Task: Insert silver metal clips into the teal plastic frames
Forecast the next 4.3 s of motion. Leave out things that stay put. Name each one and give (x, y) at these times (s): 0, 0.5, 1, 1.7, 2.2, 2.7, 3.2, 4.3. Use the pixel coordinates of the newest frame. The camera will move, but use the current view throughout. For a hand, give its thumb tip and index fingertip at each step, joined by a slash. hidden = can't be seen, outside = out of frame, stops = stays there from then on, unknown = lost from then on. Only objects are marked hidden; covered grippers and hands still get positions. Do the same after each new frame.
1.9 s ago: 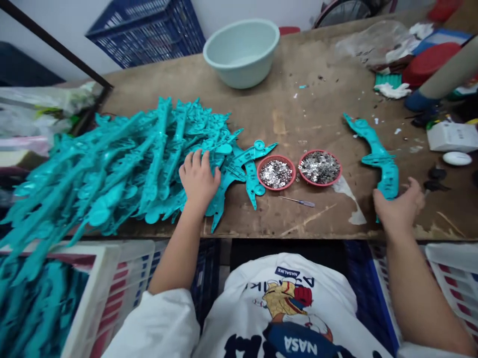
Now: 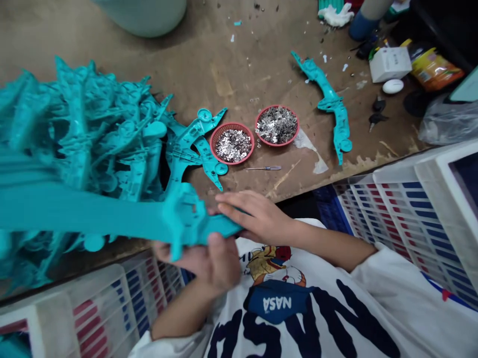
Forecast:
teal plastic frame: (153, 219) (266, 204) (257, 188) (252, 185) (250, 187) (251, 186) (251, 185) (251, 188)
silver metal clip: hidden hidden hidden (281, 128) (283, 169) (284, 169) hidden hidden
right hand: (234, 230)/(213, 209) (286, 180)/(288, 178) (272, 139)/(274, 140) (278, 128)/(275, 128) (286, 171)/(279, 171) (288, 171)/(282, 172) (284, 171)/(280, 172) (282, 158)/(280, 157)

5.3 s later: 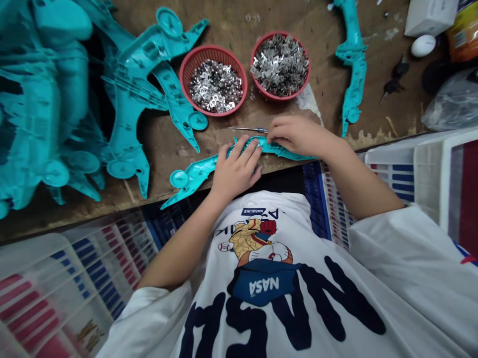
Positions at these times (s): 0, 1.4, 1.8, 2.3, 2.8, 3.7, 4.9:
teal plastic frame: (235, 154) (233, 153) (235, 154) (236, 153) (234, 153) (219, 156) (216, 160)
small screwdriver: (254, 129) (256, 132) (282, 146) (282, 122) (255, 148) (242, 103) (249, 146)
silver metal clip: hidden hidden hidden hidden hidden (224, 94) (232, 144)
left hand: (258, 166)/(263, 148) (256, 168)/(256, 147) (255, 164)/(256, 139) (253, 164)/(252, 135) (251, 164)/(257, 144) (241, 162)/(245, 146) (243, 164)/(241, 147)
right hand: (274, 139)/(263, 147) (269, 133)/(265, 131) (289, 151)/(284, 149) (287, 129)/(283, 128) (265, 143)/(254, 145) (226, 96)/(220, 96) (239, 147)/(234, 143)

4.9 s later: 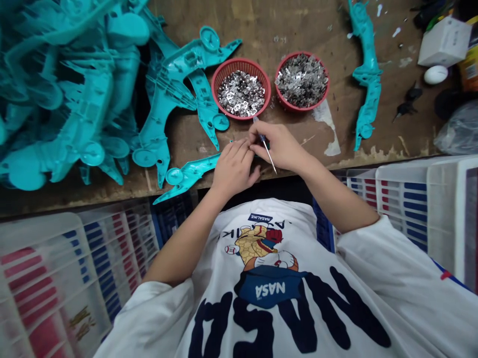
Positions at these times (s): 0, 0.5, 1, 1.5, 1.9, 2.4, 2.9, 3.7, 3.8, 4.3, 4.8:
teal plastic frame: (232, 159) (235, 156) (235, 159) (235, 159) (238, 156) (244, 154) (245, 153) (241, 155) (242, 154) (246, 151) (410, 30)
small screwdriver: (266, 148) (283, 142) (281, 150) (282, 151) (300, 140) (309, 140) (303, 134) (292, 122) (292, 123) (290, 130) (301, 138)
left hand: (256, 166)/(256, 149) (256, 165)/(261, 151) (256, 166)/(264, 155) (255, 167)/(265, 154) (256, 166)/(267, 151) (256, 166)/(266, 148) (259, 164)/(267, 143) (255, 164)/(266, 146) (255, 164)/(265, 146) (253, 162)/(264, 146) (247, 182)/(264, 176)
right hand: (256, 148)/(252, 144) (261, 143)/(266, 142) (265, 150)/(269, 156) (265, 152)/(270, 154) (283, 143)/(284, 141) (279, 155)/(271, 147) (282, 153)/(273, 153) (276, 141)/(273, 135) (275, 143)/(271, 137) (288, 132)/(285, 122) (358, 132)/(386, 109)

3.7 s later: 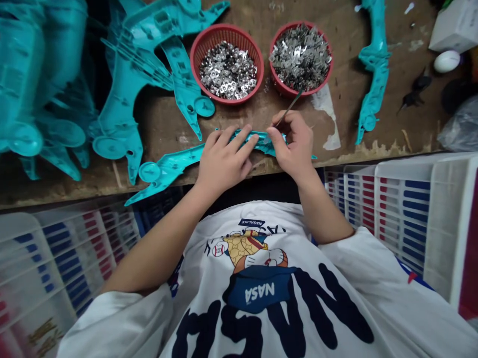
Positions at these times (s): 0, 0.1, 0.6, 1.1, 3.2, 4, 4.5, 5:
teal plastic frame: (228, 147) (228, 147) (233, 144) outside outside stops
teal plastic frame: hidden hidden hidden hidden outside (231, 174) (239, 147) (238, 146)
small screwdriver: (288, 109) (288, 110) (285, 119) (297, 129) (297, 129) (297, 129) (318, 103) hidden
left hand: (245, 158)/(257, 138) (245, 158)/(257, 138) (243, 156)/(256, 138) (235, 179)/(253, 172) outside (251, 213)/(266, 207) (241, 175)/(241, 149) (242, 175)/(241, 147)
right hand: (269, 130)/(266, 125) (267, 133)/(263, 127) (283, 122)/(279, 110) (360, 123)/(393, 98) (338, 97)/(338, 90) (287, 181)/(267, 164) (309, 101)/(307, 94) (295, 62)/(291, 63)

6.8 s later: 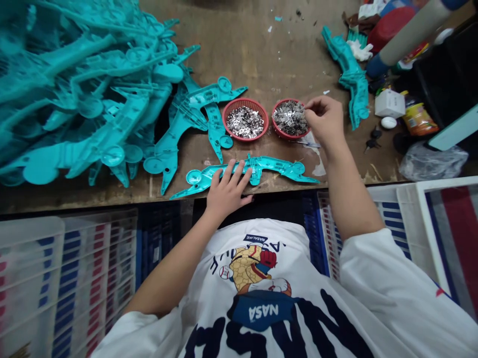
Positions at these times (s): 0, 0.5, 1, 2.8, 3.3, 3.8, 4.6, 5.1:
teal plastic frame: (248, 169) (248, 169) (248, 170) (247, 162) (248, 162) (244, 164) (250, 163) (255, 151)
white plastic crate with striped liner: (444, 244) (444, 244) (444, 244) hidden hidden hidden (465, 181) (465, 181)
left hand: (249, 194)/(252, 170) (249, 194)/(251, 170) (249, 193)/(251, 170) (243, 188)/(246, 164) (243, 189)/(245, 165) (243, 189)/(244, 165) (263, 183)/(265, 166) (273, 166)/(274, 154)

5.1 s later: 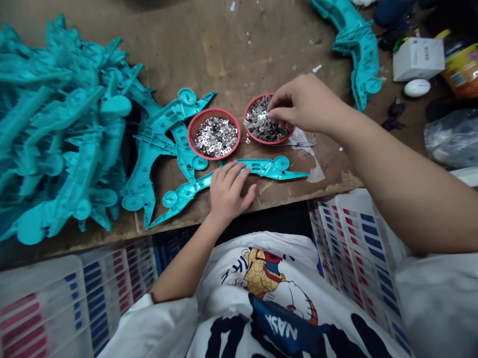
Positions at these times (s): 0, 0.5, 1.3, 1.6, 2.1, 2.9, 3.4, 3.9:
small tangle of silver metal clips: (268, 113) (266, 105) (262, 96) (259, 93) (261, 92) (258, 100) (258, 101) (258, 94)
left hand: (254, 183)/(254, 168) (267, 110)/(271, 105) (259, 92)/(257, 89) (258, 95)/(255, 93) (265, 93)/(253, 76) (251, 98)/(248, 70) (255, 101)/(257, 96) (252, 89)/(252, 89)
right hand: (264, 119)/(269, 117) (259, 114)/(263, 105) (254, 101)/(266, 94) (251, 102)/(261, 97) (255, 97)/(261, 104) (252, 108)/(256, 110) (260, 108)/(255, 115) (260, 101)/(267, 107)

